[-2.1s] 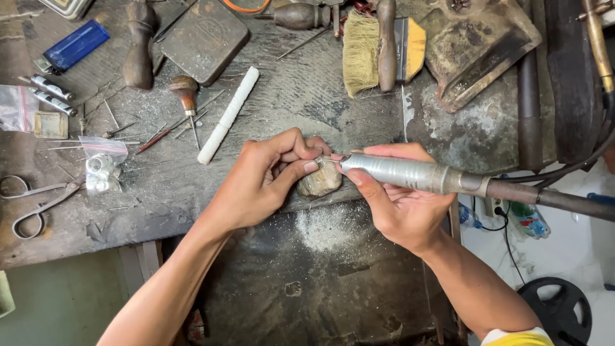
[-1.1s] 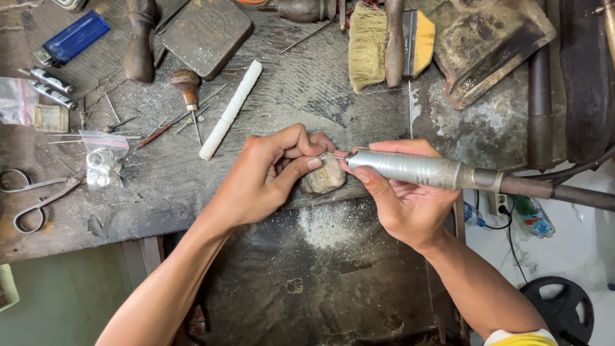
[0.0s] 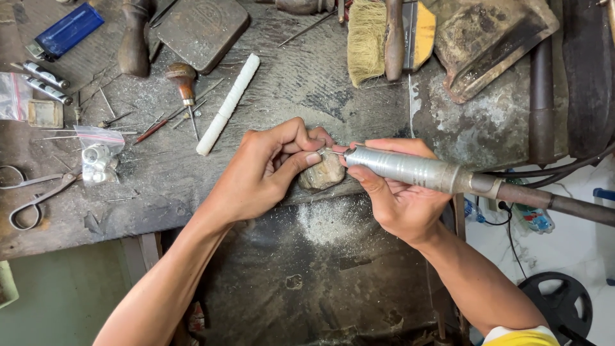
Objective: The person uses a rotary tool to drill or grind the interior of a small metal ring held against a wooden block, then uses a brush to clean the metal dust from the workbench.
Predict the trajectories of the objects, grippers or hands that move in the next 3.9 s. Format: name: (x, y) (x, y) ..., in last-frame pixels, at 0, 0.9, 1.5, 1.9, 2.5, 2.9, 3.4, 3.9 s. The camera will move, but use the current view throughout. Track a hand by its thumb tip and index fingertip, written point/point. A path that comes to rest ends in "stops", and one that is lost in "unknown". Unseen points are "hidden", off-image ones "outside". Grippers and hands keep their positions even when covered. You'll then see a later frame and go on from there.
silver rotary tool handpiece: (419, 171) (448, 165) (440, 169) (421, 174) (420, 173) (417, 175) (426, 175) (419, 177)
left hand: (319, 155)/(316, 159) (315, 151)/(312, 156) (316, 150)/(317, 152) (318, 153)/(310, 160) (318, 154)/(304, 160) stops
right hand: (351, 169)/(374, 146) (401, 160)/(419, 137) (392, 165)/(407, 142) (371, 169)/(386, 147) (357, 169)/(375, 146) (353, 169)/(371, 148) (364, 172)/(381, 151) (359, 168)/(376, 146)

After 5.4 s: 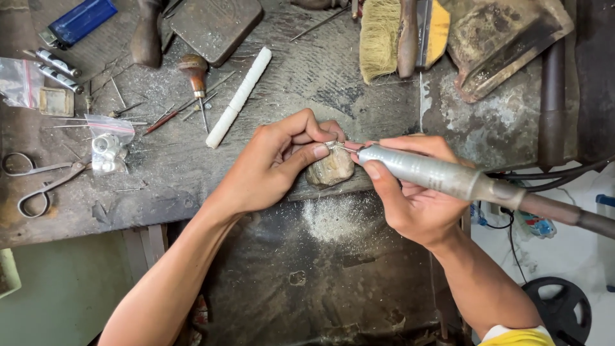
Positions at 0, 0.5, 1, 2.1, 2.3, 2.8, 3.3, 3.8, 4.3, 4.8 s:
silver rotary tool handpiece: (435, 174) (442, 180) (440, 183) (426, 198) (436, 193) (459, 165) (467, 152) (446, 164) (437, 172) (429, 178)
small silver ring: (331, 145) (328, 141) (303, 133) (303, 133) (303, 133) (323, 140) (332, 144) (331, 145) (334, 146) (335, 149)
white wax candle stick: (239, 98) (239, 98) (239, 98) (322, 159) (282, 120) (235, 90) stops
left hand: (327, 147)/(316, 152) (323, 148)/(326, 138) (288, 127)/(290, 120) (314, 163)/(316, 146) (276, 132)/(273, 118) (318, 147)/(326, 123) (328, 150)/(336, 132) (328, 151)/(334, 133) (329, 152)/(323, 155) (327, 151)/(316, 158)
right hand: (370, 166)/(388, 143) (380, 168)/(398, 145) (383, 170)/(400, 148) (369, 186)/(380, 160) (378, 184)/(393, 156) (414, 163)/(431, 139) (426, 153)/(437, 131) (392, 163)/(400, 141) (386, 168)/(399, 148) (366, 173)/(384, 147)

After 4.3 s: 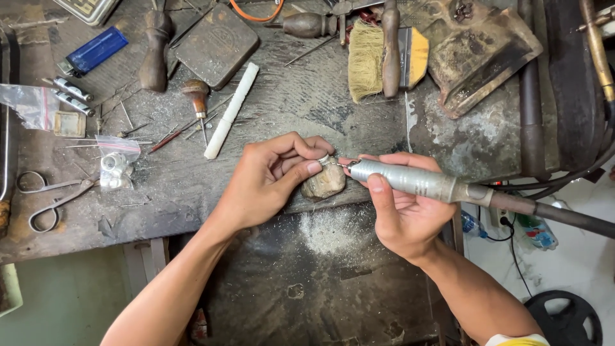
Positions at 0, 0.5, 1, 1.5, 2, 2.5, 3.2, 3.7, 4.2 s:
silver rotary tool handpiece: (417, 182) (410, 187) (407, 191) (408, 194) (417, 193) (424, 188) (423, 187) (423, 185) (419, 182)
small silver ring: (324, 160) (324, 163) (324, 163) (325, 162) (321, 158) (321, 156) (315, 147) stops
left hand: (319, 166)/(313, 168) (317, 164)/(306, 170) (318, 164)/(307, 170) (319, 164)/(306, 168) (317, 160)/(321, 156) (317, 161)/(325, 152) (308, 147)/(309, 144) (306, 141)/(304, 146) (305, 139)/(299, 145)
right hand: (371, 179)/(382, 160) (353, 184)/(368, 160) (348, 186)/(364, 162) (349, 186)/(363, 164) (361, 185)/(377, 163) (371, 181)/(388, 158) (374, 180)/(388, 160) (374, 179)/(387, 159) (371, 176)/(384, 157)

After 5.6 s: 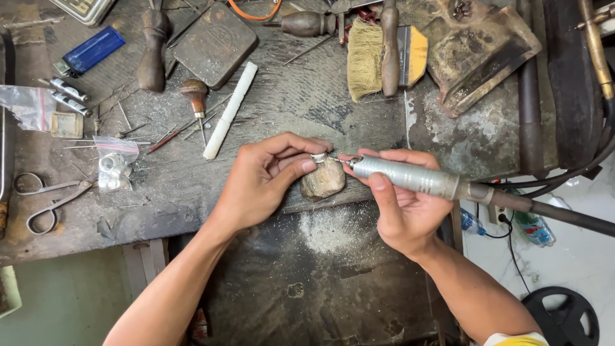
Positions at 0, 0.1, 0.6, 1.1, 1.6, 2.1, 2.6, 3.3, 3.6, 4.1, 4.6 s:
silver rotary tool handpiece: (420, 180) (418, 184) (416, 185) (417, 185) (416, 183) (413, 182) (411, 183) (412, 182) (439, 185) (451, 162) (432, 181)
left hand: (315, 164)/(321, 153) (313, 160)/(320, 159) (319, 164)/(319, 162) (317, 162)/(314, 166) (317, 161)/(313, 167) (317, 161)/(311, 167) (318, 162)/(311, 168) (319, 163)/(310, 167) (317, 160)/(320, 161) (315, 158)/(320, 161) (318, 159)/(325, 153)
right hand: (372, 177)/(384, 157) (370, 181)/(384, 162) (363, 181)/(381, 162) (365, 179)/(381, 161) (357, 179)/(375, 159) (354, 178)/(371, 160) (352, 177)/(368, 160) (350, 177)/(365, 159) (378, 177)/(395, 154) (420, 162)/(424, 139) (385, 176)/(396, 159)

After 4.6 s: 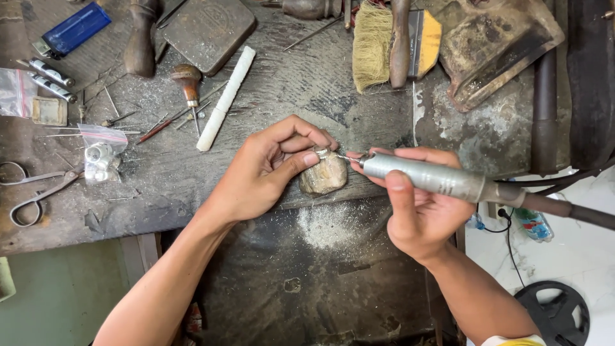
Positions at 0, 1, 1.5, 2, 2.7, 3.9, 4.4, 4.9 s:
silver rotary tool handpiece: (440, 180) (418, 190) (416, 190) (417, 191) (434, 192) (434, 191) (421, 202) (413, 202)
small silver ring: (323, 153) (322, 157) (322, 156) (322, 154) (319, 153) (284, 137) stops
white wax candle stick: (226, 99) (226, 99) (226, 99) (226, 99) (226, 99) (226, 99) (258, 110) (316, 162)
left hand: (318, 154)/(325, 147) (314, 157)/(302, 162) (314, 155)/(304, 162) (314, 155)/(304, 160) (314, 156)/(313, 156) (268, 128)/(256, 135) (255, 123)/(248, 124) (306, 172)/(304, 175)
right hand: (389, 174)/(401, 155) (357, 179)/(379, 157) (354, 178)/(378, 156) (361, 179)/(384, 158) (381, 178)/(398, 158) (380, 179)/(396, 157) (368, 197)/(387, 172) (369, 193)/(385, 171)

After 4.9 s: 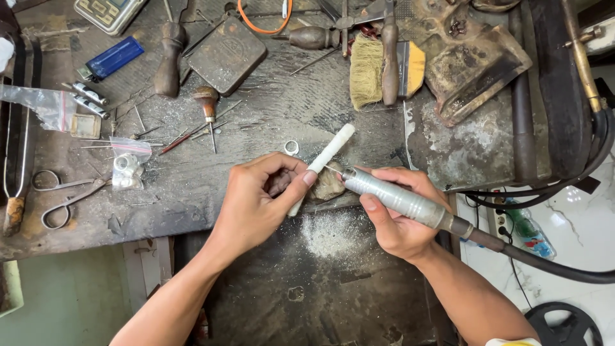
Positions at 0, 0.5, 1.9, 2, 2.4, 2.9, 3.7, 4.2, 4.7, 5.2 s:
silver rotary tool handpiece: (406, 203) (414, 178) (413, 186) (412, 190) (405, 184) (410, 181) (405, 194) (404, 185) (407, 179) (414, 188)
small silver ring: (291, 147) (293, 152) (329, 162) stops
white wax candle stick: (320, 168) (242, 115) stops
left hand: (312, 177)/(309, 180) (289, 157)/(302, 140) (321, 166)/(321, 166) (321, 165)/(320, 167) (321, 167)/(319, 170) (322, 164)/(320, 168) (320, 166)/(318, 168) (322, 162)/(308, 166) (322, 162)/(308, 166) (322, 160)/(313, 166)
right hand: (368, 196)/(381, 176) (376, 172)/(387, 150) (369, 180)/(383, 166) (367, 180)/(382, 166) (352, 173)/(365, 163) (357, 178)/(370, 163) (353, 180)/(370, 164) (344, 177)/(361, 162) (347, 174)/(361, 157) (357, 180)/(370, 163)

